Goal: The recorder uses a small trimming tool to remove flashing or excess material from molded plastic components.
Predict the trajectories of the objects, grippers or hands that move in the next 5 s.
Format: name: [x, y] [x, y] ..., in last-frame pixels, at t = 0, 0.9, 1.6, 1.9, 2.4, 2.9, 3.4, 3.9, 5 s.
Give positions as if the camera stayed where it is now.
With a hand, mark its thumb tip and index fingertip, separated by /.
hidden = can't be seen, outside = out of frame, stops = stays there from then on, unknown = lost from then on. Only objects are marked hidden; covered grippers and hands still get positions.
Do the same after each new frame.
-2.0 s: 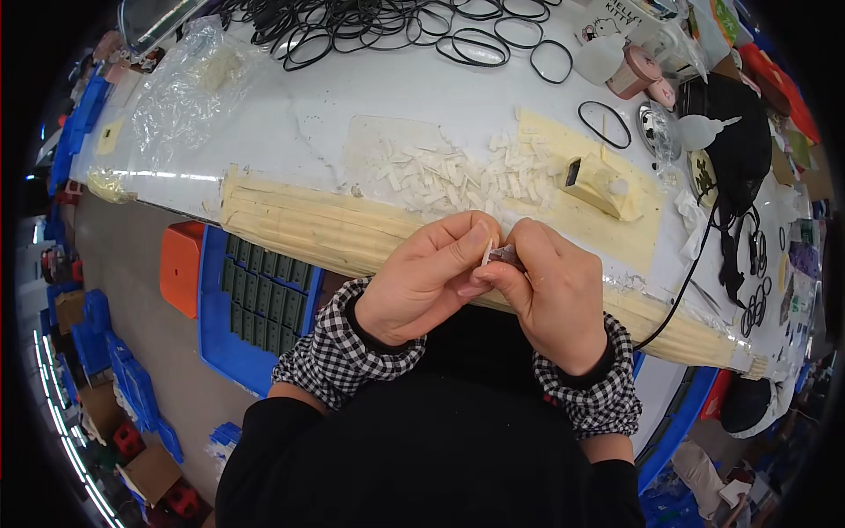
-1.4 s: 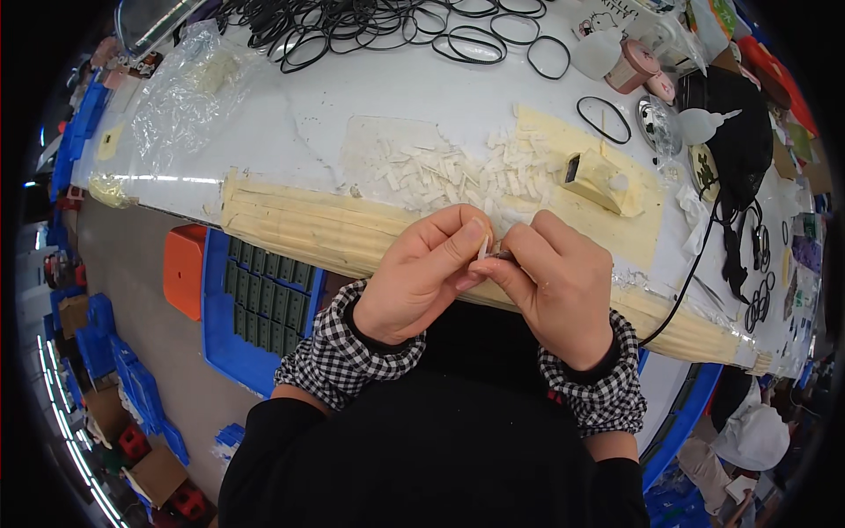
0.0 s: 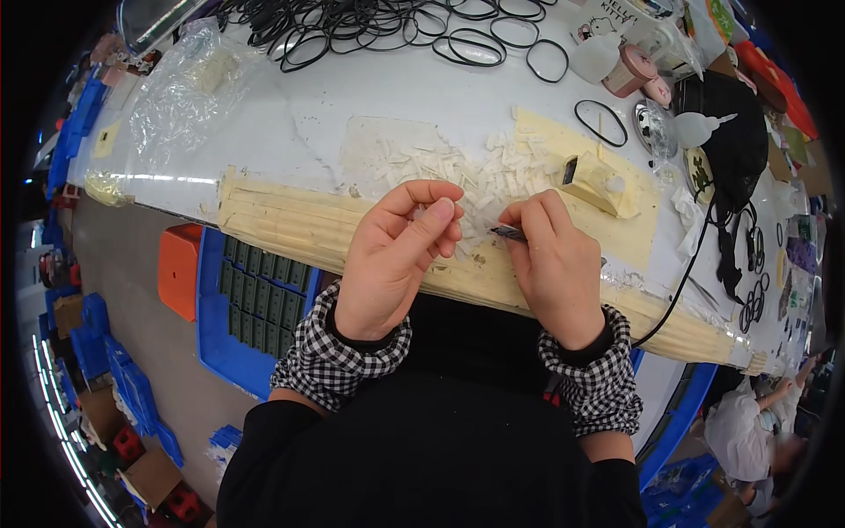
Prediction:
small metal trimming blade: [508, 234] [539, 248] [506, 250] [498, 249] [496, 253] [494, 257] [492, 258] [564, 236] [517, 228]
small white plastic piece: hidden [492, 233] [477, 248] [480, 252] [478, 255] [475, 255] [474, 257] [455, 232] hidden
left hand: [441, 206]/[458, 191] [471, 224]/[494, 217] [467, 216]/[477, 237] [471, 223]/[485, 239] [471, 222]/[477, 241] [468, 223]/[473, 243] [470, 227]/[473, 245] [444, 202]/[450, 218] [443, 203]/[463, 188]
right hand: [515, 239]/[514, 223] [501, 242]/[509, 237] [470, 272]/[513, 253] [469, 270]/[515, 253] [469, 270]/[513, 255] [468, 273]/[509, 256] [469, 276]/[505, 257] [530, 235]/[549, 230] [518, 237]/[521, 221]

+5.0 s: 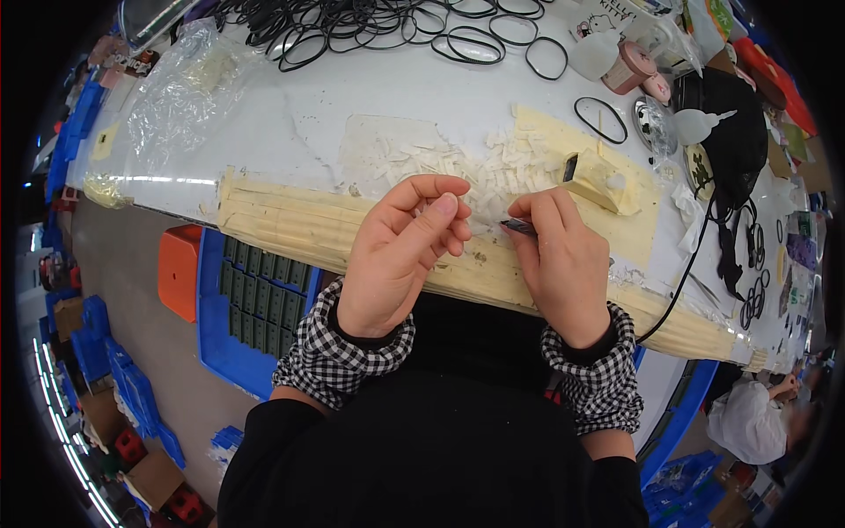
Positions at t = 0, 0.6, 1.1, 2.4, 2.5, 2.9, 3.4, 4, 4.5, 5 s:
small metal trimming blade: [519, 226] [534, 243] [508, 246] [502, 254] [503, 253] [509, 254] [517, 223] [535, 223] stops
small white plastic piece: hidden [493, 238] [486, 247] [484, 252] [483, 253] [473, 245] [432, 224] hidden hidden hidden
left hand: [444, 201]/[465, 186] [477, 217]/[491, 223] [471, 215]/[480, 238] [472, 226]/[480, 239] [471, 227]/[480, 239] [463, 215]/[470, 240] [445, 216]/[437, 222] [398, 182]/[428, 182] [457, 208]/[471, 198] [460, 204]/[472, 196]
right hand: [519, 235]/[523, 218] [493, 247]/[515, 233] [472, 265]/[519, 252] [470, 273]/[508, 250] [471, 272]/[508, 249] [479, 267]/[509, 249] [516, 231]/[518, 210] [526, 228]/[528, 214] [522, 226]/[524, 210] [523, 222]/[523, 208]

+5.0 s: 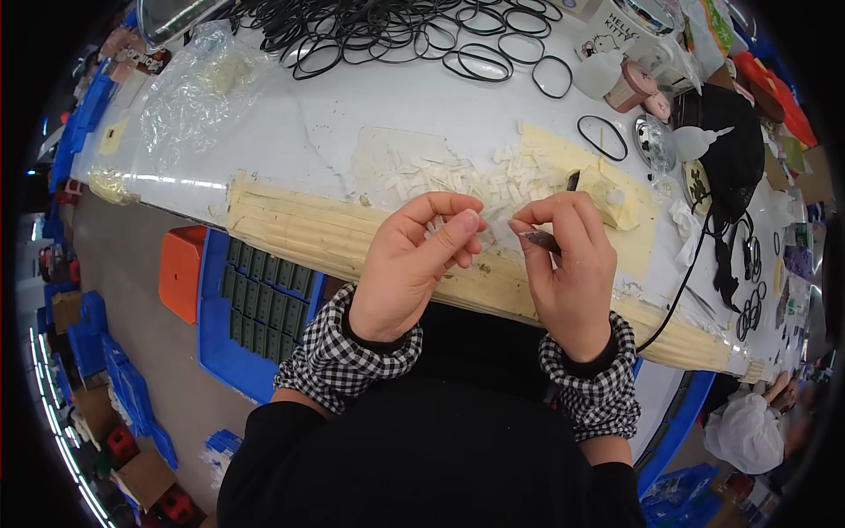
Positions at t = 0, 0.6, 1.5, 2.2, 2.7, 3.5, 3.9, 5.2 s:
small metal trimming blade: [539, 240] [515, 265] [500, 276] [502, 278] [499, 276] [555, 252] [528, 241] [508, 257]
small white plastic piece: hidden [492, 269] [485, 279] [484, 281] [482, 279] [471, 257] hidden hidden
left hand: [468, 218]/[479, 210] [483, 233]/[483, 263] [480, 248]/[482, 273] [485, 247]/[477, 275] [483, 247]/[477, 273] [464, 225]/[468, 248] [428, 195]/[450, 214] [479, 232]/[487, 250]
right hand: [526, 236]/[527, 222] [481, 290]/[518, 267] [477, 294]/[508, 272] [479, 297]/[507, 276] [477, 295]/[509, 277] [525, 258]/[546, 253] [534, 249]/[532, 234] [480, 274]/[517, 260]

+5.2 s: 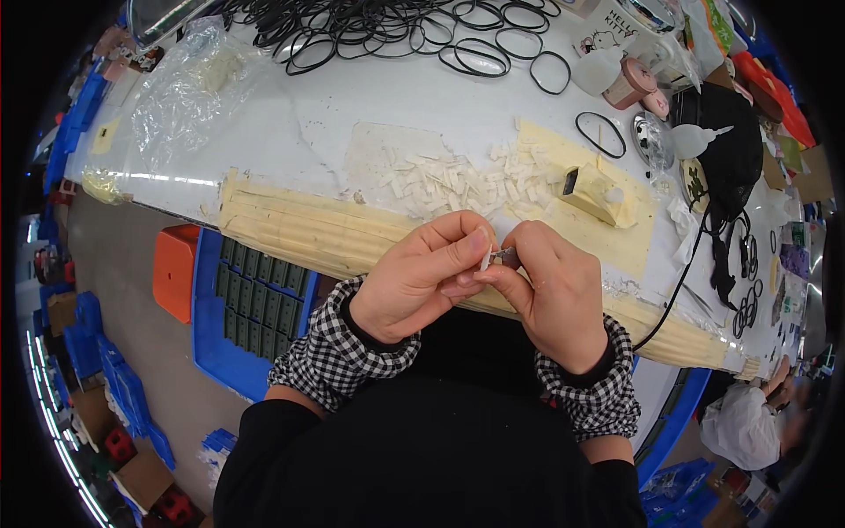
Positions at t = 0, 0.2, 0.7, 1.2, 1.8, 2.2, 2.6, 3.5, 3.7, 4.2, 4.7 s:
small metal trimming blade: [506, 256] [504, 258] [504, 262] [501, 267] [500, 269] [528, 273] [551, 277] outside outside outside outside
left hand: [475, 230]/[484, 249] [476, 234]/[484, 251] [473, 236]/[484, 252] [473, 240]/[482, 256] [473, 240]/[482, 255] [470, 229]/[475, 252] [443, 207]/[457, 224] [379, 199]/[378, 247] [366, 183]/[365, 229] [380, 151]/[376, 198] [402, 152]/[393, 198]
right hand: [477, 273]/[514, 259] [477, 274]/[511, 263] [474, 278]/[510, 263] [474, 286]/[507, 263] [473, 288]/[502, 263] [483, 286]/[513, 274] [526, 267]/[542, 261] outside outside outside outside

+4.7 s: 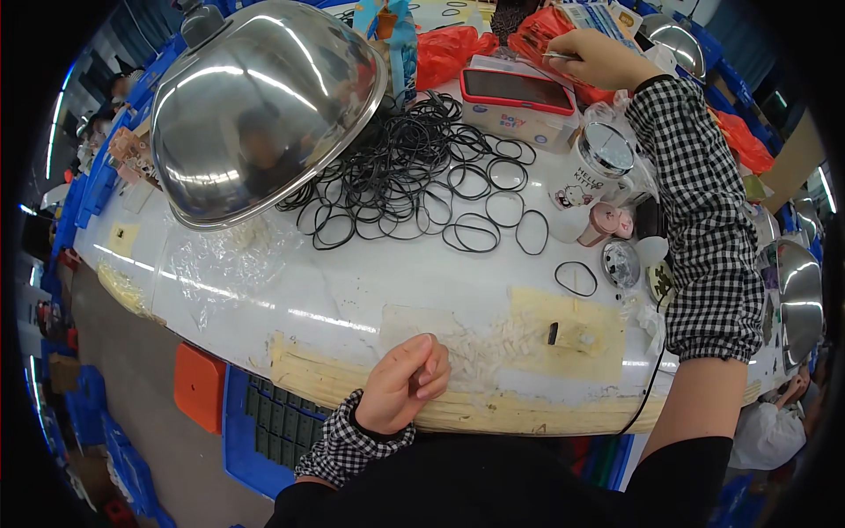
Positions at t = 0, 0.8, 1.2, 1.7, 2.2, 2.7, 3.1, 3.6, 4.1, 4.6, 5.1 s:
small metal trimming blade: [560, 55] [578, 394] [566, 401] [520, 379] [535, 396] [519, 389] [504, 389] [502, 390] stops
small white plastic piece: hidden hidden hidden hidden [506, 366] [490, 383] [490, 391] stops
left hand: [426, 337]/[423, 371] [429, 332]/[429, 369] [421, 338]/[430, 353] [468, 359]/[474, 370] [495, 368]/[504, 366] [485, 361]/[493, 383] [485, 368]/[490, 386] [483, 371]/[490, 383] [482, 374]/[487, 384] stops
right hand: [553, 61]/[560, 60] [582, 378]/[581, 364] [557, 394]/[560, 387] [523, 370]/[529, 369] [516, 371]/[525, 368] [494, 407]/[518, 386] [482, 406]/[514, 388] stops

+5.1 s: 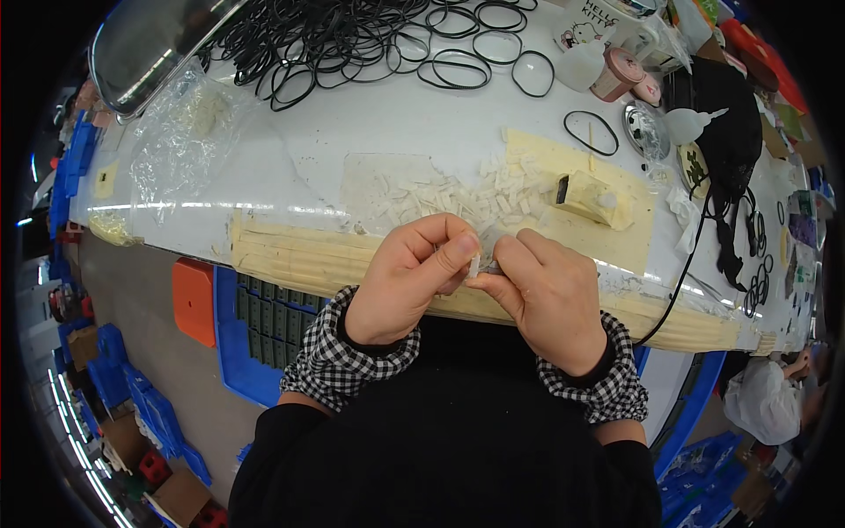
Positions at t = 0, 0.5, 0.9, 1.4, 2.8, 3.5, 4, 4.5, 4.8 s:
small metal trimming blade: [490, 265] [595, 262] [518, 262] [497, 261] [558, 258] [565, 274] [512, 263] stops
small white plastic piece: [474, 264] [460, 247] [468, 240] [478, 261] [458, 237] hidden hidden hidden hidden
small white plastic piece: hidden hidden hidden hidden hidden [512, 251] [493, 265] stops
left hand: [466, 236]/[473, 256] [456, 216]/[459, 250] [452, 217]/[460, 236] [468, 228]/[477, 256] [444, 208]/[465, 216] [495, 248]/[507, 240] [483, 241]/[500, 250] stops
right hand: [468, 284]/[506, 265] [568, 251]/[577, 248] [483, 280]/[515, 258] [466, 280]/[506, 263] [559, 256]/[559, 240] [517, 258]/[528, 248] [481, 282]/[520, 264] stops

